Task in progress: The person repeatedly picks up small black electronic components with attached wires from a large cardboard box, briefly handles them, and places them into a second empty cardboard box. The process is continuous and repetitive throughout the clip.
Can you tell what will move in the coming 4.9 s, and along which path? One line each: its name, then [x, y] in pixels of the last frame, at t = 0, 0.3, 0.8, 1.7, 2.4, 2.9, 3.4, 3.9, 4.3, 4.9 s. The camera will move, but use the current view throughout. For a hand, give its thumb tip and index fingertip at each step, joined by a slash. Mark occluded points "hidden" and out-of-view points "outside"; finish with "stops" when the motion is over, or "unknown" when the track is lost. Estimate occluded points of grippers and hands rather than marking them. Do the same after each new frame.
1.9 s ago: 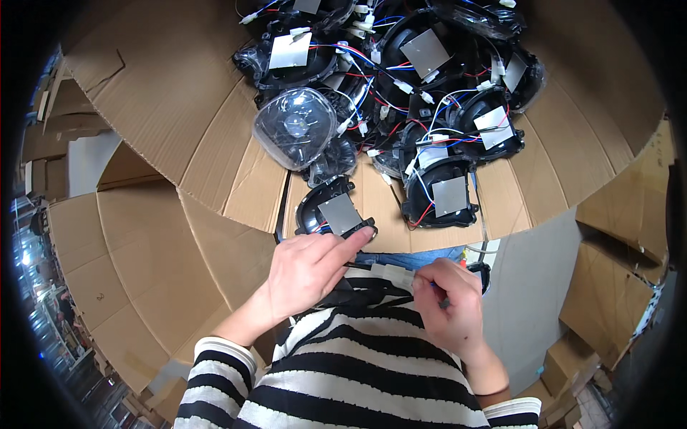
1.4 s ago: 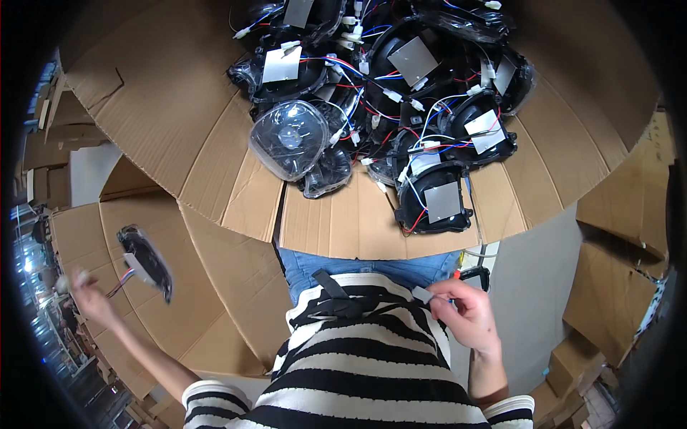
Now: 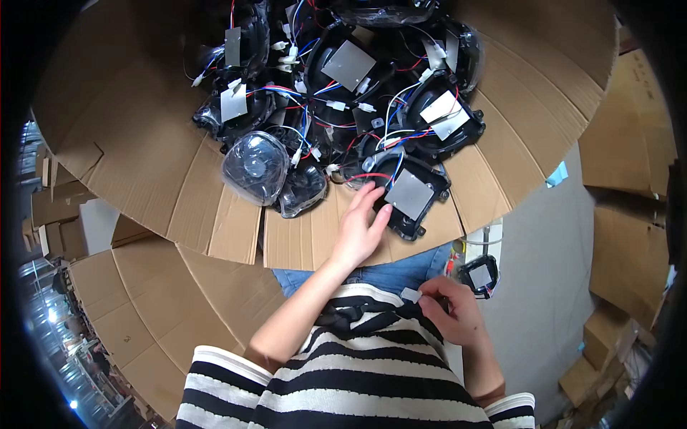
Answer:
black lamp with clear lens and wires: [409, 193] [411, 201] [357, 218] [340, 221] [313, 234] [295, 216] [302, 225] [281, 244] [148, 269] hidden
small white test plug: [410, 294] [411, 291] [422, 292] [393, 319] [367, 304] [400, 319] [379, 310] [409, 295] [397, 304] [402, 297]
left hand: [389, 205]/[379, 189] [410, 189]/[396, 182] [386, 228]/[394, 209] [355, 271]/[375, 265] [353, 310]/[335, 303] [324, 268]/[342, 261] [322, 284]/[335, 278] [227, 308]/[243, 294] [112, 299]/[111, 294] [358, 180]/[387, 192]
right hand: [423, 300]/[422, 297] [424, 296]/[422, 293] [433, 297]/[432, 294] [410, 320]/[413, 316] [385, 308]/[389, 307] [413, 318]/[414, 313] [394, 311]/[395, 308] [420, 294]/[422, 294] [412, 306]/[413, 301] [414, 301]/[414, 296]

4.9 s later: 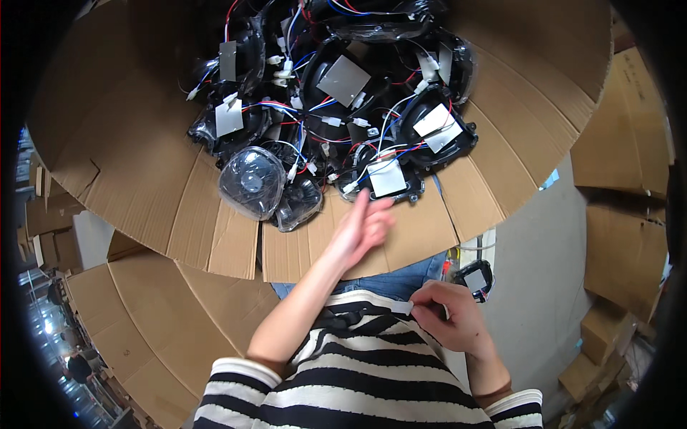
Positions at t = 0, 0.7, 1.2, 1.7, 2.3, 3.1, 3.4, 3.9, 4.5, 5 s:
black lamp with clear lens and wires: [437, 128] [411, 117] [364, 208] [339, 236] [339, 251] [338, 242] [346, 240] [310, 242] [318, 248] [302, 250]
small white test plug: [403, 308] [397, 319] [390, 325] [385, 316] [379, 326] [385, 292] [395, 288] [406, 315] [398, 314] [387, 320]
left hand: [357, 194]/[385, 205] [374, 104]/[391, 113] [353, 184]/[377, 158] [339, 306]/[357, 302] [341, 327]/[351, 322] [344, 298]/[361, 291] [348, 289]/[367, 278] [327, 295]/[338, 284] [329, 322]/[336, 294] [326, 327]/[314, 287]
right hand: [414, 311]/[414, 306] [411, 323]/[411, 318] [405, 326]/[405, 322] [402, 317]/[402, 312] [400, 323]/[403, 324] [401, 300]/[404, 298] [415, 292]/[412, 285] [423, 315]/[424, 306] [416, 313]/[415, 306] [406, 318]/[404, 312]

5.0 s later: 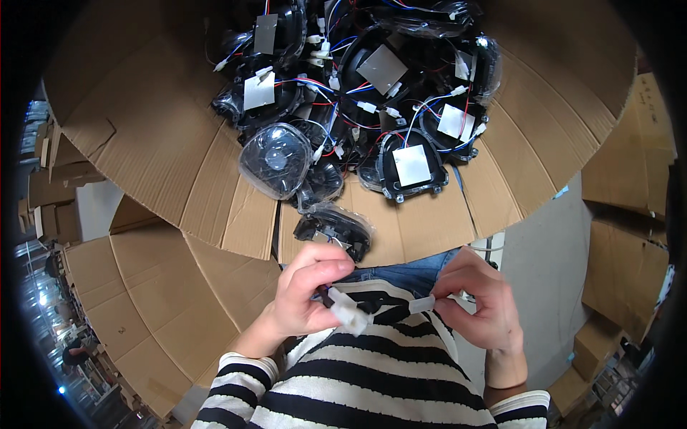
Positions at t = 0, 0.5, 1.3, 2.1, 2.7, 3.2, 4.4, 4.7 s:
black lamp with clear lens and wires: [334, 231] [347, 236] [348, 237] [345, 239] [160, 249] hidden hidden hidden
black lamp with clear lens and wires: [411, 165] [411, 165] [411, 165] [411, 165] [411, 165] [411, 165] [360, 233] [349, 235]
small white test plug: [421, 306] [416, 310] [402, 335] [381, 329] [407, 320] [416, 302] [433, 290] [429, 274]
left hand: [360, 311]/[351, 268] [355, 305]/[366, 299] [349, 325]/[342, 334] [342, 335]/[337, 345] [123, 281]/[128, 275] [234, 245]/[234, 240] [382, 197]/[386, 207] [397, 194]/[397, 186]
right hand: [439, 304]/[440, 297] [431, 308]/[433, 302] [421, 330]/[429, 328] [400, 330]/[404, 327] [423, 323]/[424, 319] [433, 306]/[434, 303] [443, 293]/[438, 293] [435, 280]/[432, 276]

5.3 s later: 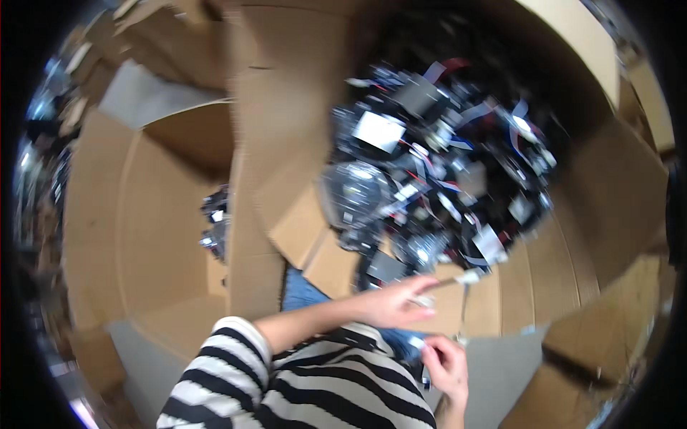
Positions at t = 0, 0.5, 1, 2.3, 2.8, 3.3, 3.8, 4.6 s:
black lamp with clear lens and wires: [381, 270] [394, 284] [394, 284] [333, 281] [340, 278] [187, 259] hidden hidden
small white test plug: [415, 342] [417, 351] [409, 345] [340, 341] [347, 340] [394, 345] [401, 338] [431, 344]
left hand: [430, 314]/[440, 284] [394, 336]/[419, 324] [384, 328]/[415, 319] [295, 327]/[304, 323] [298, 329]/[303, 323] [139, 210]/[140, 208] [283, 230]/[285, 228] [453, 237]/[453, 234]
right hand: [424, 349]/[424, 348] [425, 357]/[424, 356] [418, 350]/[418, 350] [351, 345]/[349, 345] [364, 344]/[363, 344] [404, 349]/[400, 349] [409, 346]/[405, 343] [433, 353]/[427, 352]

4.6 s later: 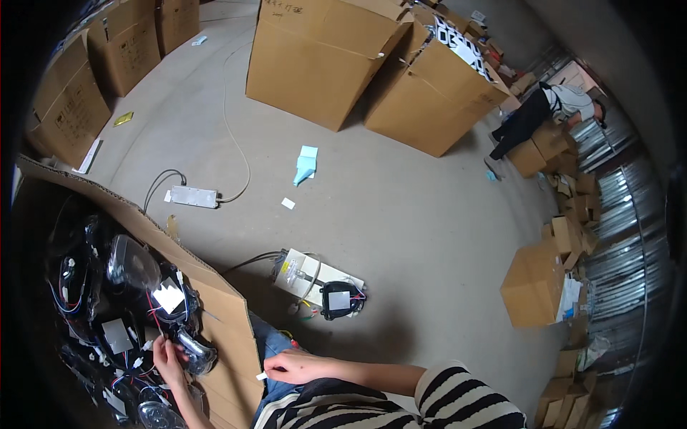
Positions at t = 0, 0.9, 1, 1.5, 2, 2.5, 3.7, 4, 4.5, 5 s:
black lamp with clear lens and wires: [117, 336] [202, 354] [202, 357] [190, 375] outside outside [198, 407] [215, 395] [194, 398] [191, 394]
small white test plug: [261, 376] [243, 408] [244, 408] [254, 408] outside outside [252, 416] [246, 426] [242, 424] [277, 412]
left hand: [166, 340]/[165, 335] [218, 421]/[215, 411] [215, 420]/[212, 410] outside/[201, 421] outside outside outside [204, 408]/[208, 407] outside [261, 400]/[258, 388]
right hand: [270, 375]/[273, 375] [250, 406]/[252, 404] [250, 406]/[253, 405] [262, 408]/[263, 407] outside outside [257, 413]/[257, 412] [253, 422]/[253, 422] [249, 421]/[253, 419] [286, 410]/[285, 409]

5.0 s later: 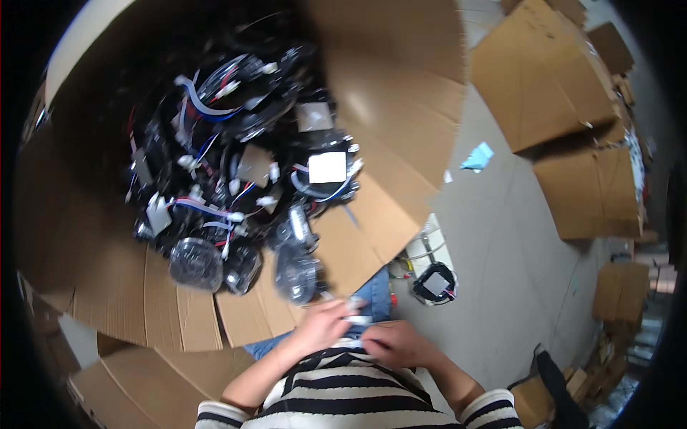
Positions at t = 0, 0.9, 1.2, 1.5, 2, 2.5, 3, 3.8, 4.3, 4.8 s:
black lamp with clear lens and wires: [297, 272] [313, 270] [313, 270] [311, 270] [251, 348] [175, 371] hidden hidden hidden hidden
black lamp with clear lens and wires: [265, 112] [265, 112] [265, 112] [265, 112] [265, 112] [265, 112] [265, 112] [261, 117] [230, 294] [297, 277]
small white test plug: [355, 342] [391, 325] [394, 322] [392, 319] [388, 317] [368, 319] [364, 317] [372, 313] [365, 313] [388, 332]
left hand: [345, 321]/[356, 309] [359, 329]/[375, 309] [361, 320]/[372, 300] [360, 319]/[373, 298] [154, 409]/[142, 383] [162, 372]/[155, 364] [209, 268]/[211, 258] [227, 89]/[237, 98] [209, 274]/[224, 268] [360, 314]/[362, 307]
right hand: [367, 346]/[366, 344] [402, 325]/[399, 328] [403, 324]/[401, 326] [400, 320]/[399, 322] [396, 318]/[394, 322] [377, 319]/[377, 320] [377, 317]/[375, 319] [381, 315]/[380, 317] [375, 315]/[375, 316] [397, 333]/[396, 332]

